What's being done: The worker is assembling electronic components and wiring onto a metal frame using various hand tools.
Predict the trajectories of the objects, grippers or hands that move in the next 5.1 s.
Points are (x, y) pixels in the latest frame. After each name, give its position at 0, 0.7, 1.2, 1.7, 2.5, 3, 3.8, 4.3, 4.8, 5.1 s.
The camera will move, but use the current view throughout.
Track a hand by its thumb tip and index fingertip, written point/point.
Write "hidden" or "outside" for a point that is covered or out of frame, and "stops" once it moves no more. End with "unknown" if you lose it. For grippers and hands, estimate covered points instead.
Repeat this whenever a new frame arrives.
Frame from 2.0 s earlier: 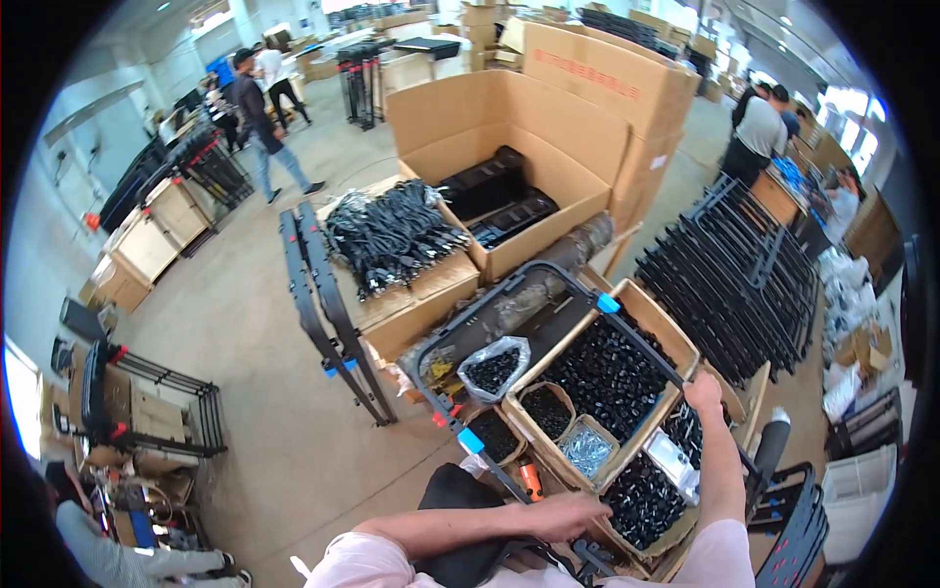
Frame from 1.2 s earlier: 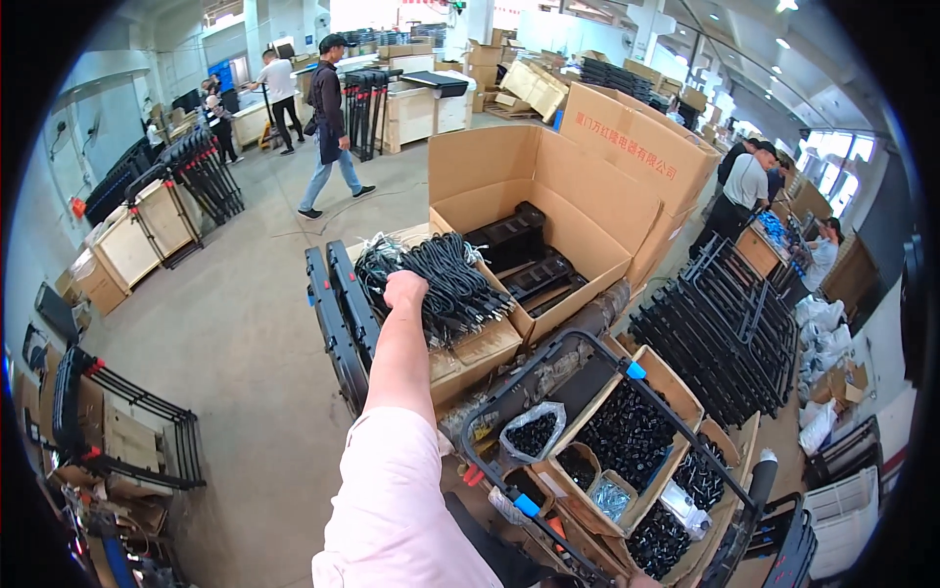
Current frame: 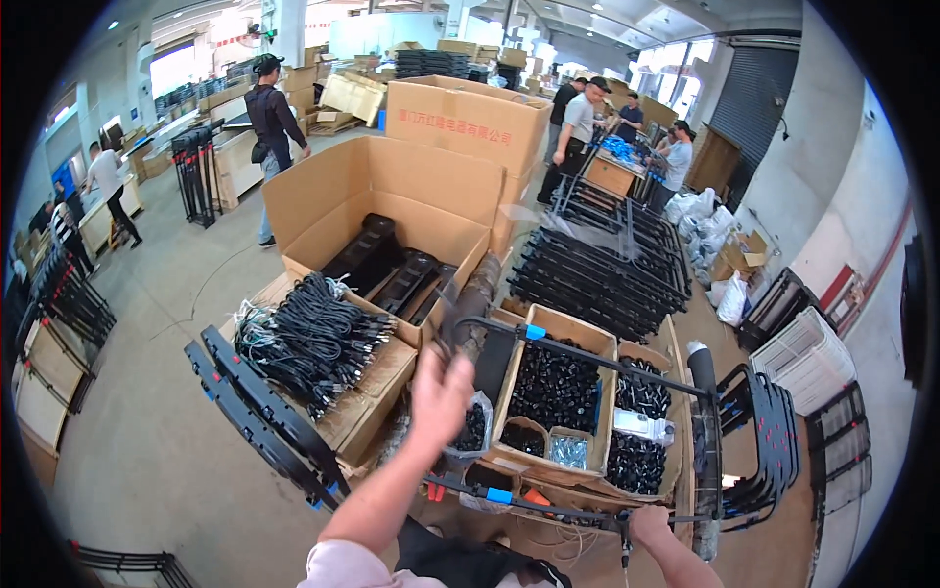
black power cord with white and green leads: (455, 331) (529, 482) (534, 491) (538, 484) (557, 482) (571, 492) (634, 521) (605, 547) (548, 555) (470, 550)
left hand: (463, 364)/(461, 361) (531, 492)/(536, 488) (534, 500)/(539, 496) (534, 491)/(537, 505) (546, 490)/(547, 505) (534, 519)/(529, 531) (595, 510)/(596, 485) (571, 519)/(583, 500) (548, 525)/(553, 527) (450, 515)/(458, 524)
right hand: (632, 521)/(634, 522) (631, 519)/(630, 520) (637, 529)/(637, 527) (613, 519)/(624, 512) (628, 412)/(622, 413) (664, 405)/(653, 405) (648, 525)/(634, 523) (613, 546)/(596, 550) (556, 559)/(540, 561) (480, 554)/(471, 558)

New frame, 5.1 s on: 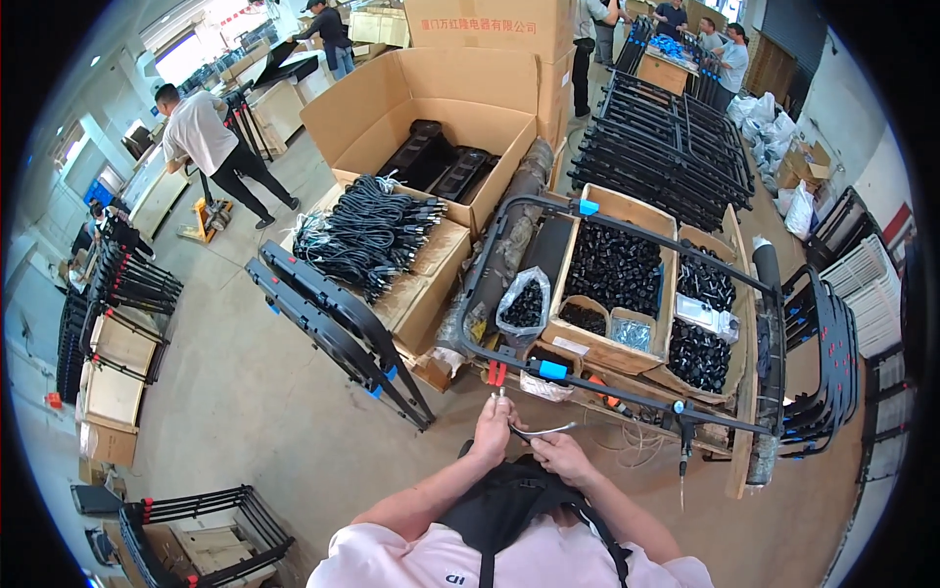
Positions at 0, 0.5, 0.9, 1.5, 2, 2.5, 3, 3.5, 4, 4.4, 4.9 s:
black power cord with white and green leads: (524, 435) (507, 414) (493, 416) (490, 412) (491, 413) (489, 419) (485, 419) (483, 417) (486, 409) (484, 413) (473, 394)
left hand: (505, 396)/(513, 406) (496, 372)/(506, 378) (496, 373)/(502, 381) (491, 372)/(500, 381) (492, 374)/(501, 382) (488, 381)/(497, 390) (483, 383)/(491, 394) (477, 383)/(485, 390) (462, 389)/(471, 393) (471, 432)/(476, 440) (455, 421)/(462, 430)
right hand: (534, 440)/(525, 445) (513, 417)/(504, 423) (500, 415)/(492, 420) (499, 414)/(489, 418) (494, 414)/(486, 419) (487, 425)/(482, 432) (491, 428)/(480, 432) (489, 426)/(476, 432) (491, 413)/(479, 415) (488, 396)/(483, 399) (494, 351)/(503, 357)

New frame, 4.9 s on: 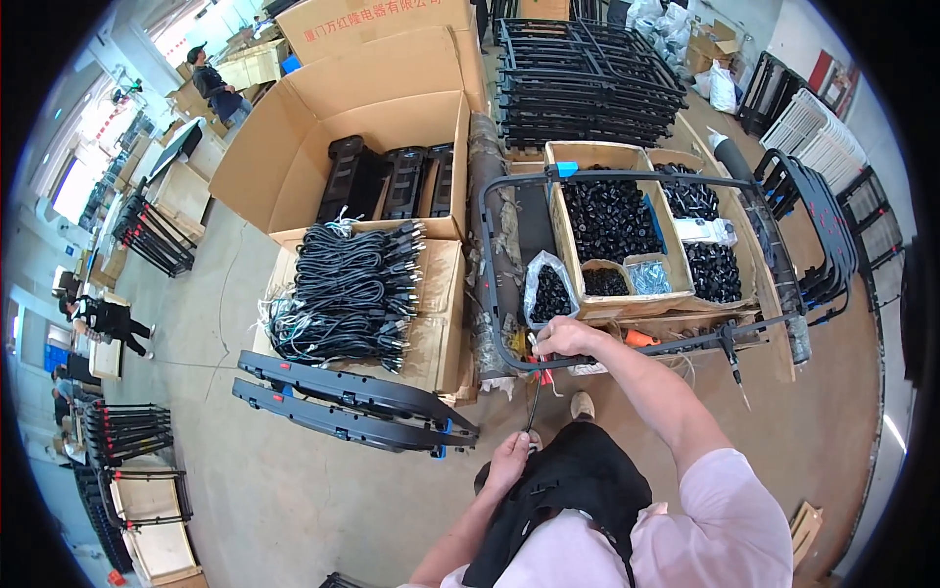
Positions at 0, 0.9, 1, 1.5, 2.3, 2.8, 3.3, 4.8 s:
black power cord with white and green leads: (533, 404) (535, 360) (532, 352) (523, 352) (523, 358) (524, 354) (526, 358) (542, 377)
small black plastic cord clip: hidden hidden hidden hidden hidden hidden (543, 287) (551, 373)
left hand: (526, 438)/(536, 442) (535, 401)/(542, 403) (532, 394)/(540, 395) (534, 385)/(541, 385) (534, 384)/(541, 386) (535, 381)/(542, 382) (536, 386)/(541, 385) (542, 370)/(545, 374)
right hand: (537, 354)/(545, 355) (521, 276)/(522, 289) (527, 261)/(521, 271) (508, 319)/(519, 325) (550, 287)/(550, 288) (539, 294)/(539, 292) (547, 292)/(545, 287) (555, 368)/(550, 375)

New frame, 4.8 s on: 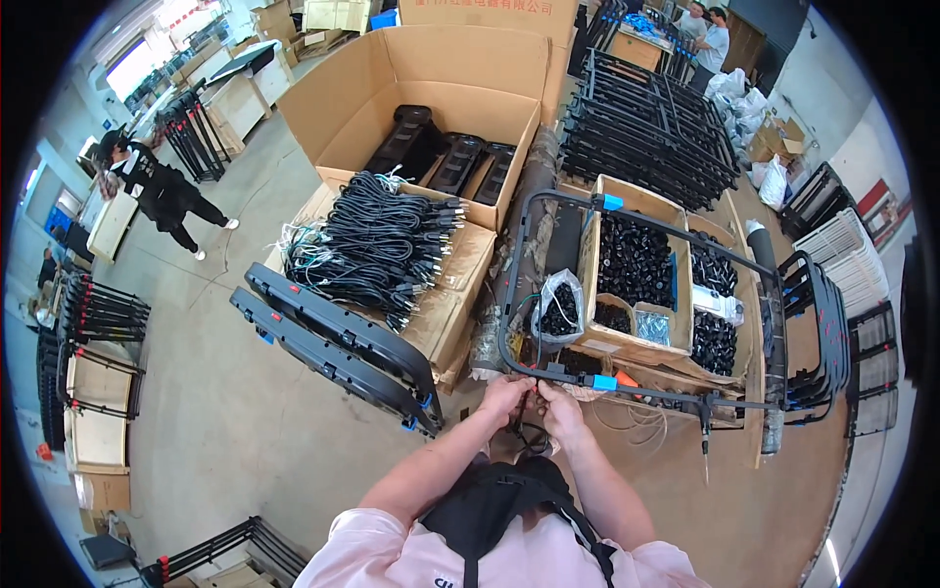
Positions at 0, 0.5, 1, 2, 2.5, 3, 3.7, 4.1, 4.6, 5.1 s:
black power cord with white and green leads: (529, 385) (528, 386) (516, 397) (514, 394) (514, 401) (516, 403) (524, 394) (519, 392) (518, 388) (514, 374)
red-handled pliers: (538, 365) (538, 365) (538, 365) (538, 365) (538, 365) (523, 382) (552, 431) (540, 424) (548, 426) (550, 423)
small black plastic cord clip: (538, 384) (534, 395) (511, 394) (514, 393) (514, 399) (516, 402) (523, 398) (519, 397) (524, 394) hidden
left hand: (531, 378)/(532, 383) (533, 397)/(533, 409) (524, 403)/(519, 397) (517, 401)/(518, 408) (511, 407)/(513, 410) (516, 408)/(520, 412) (522, 401)/(528, 407) (519, 401)/(524, 406) (519, 399)/(521, 399) (520, 359)/(511, 355)
right hand: (542, 381)/(536, 385) (542, 395)/(539, 387) (521, 401)/(519, 392) (530, 394)/(523, 390) (523, 410)/(519, 399) (520, 398)/(540, 379) (541, 448)/(553, 431) (540, 447)/(552, 414) (542, 451)/(552, 411) (540, 447)/(551, 403)

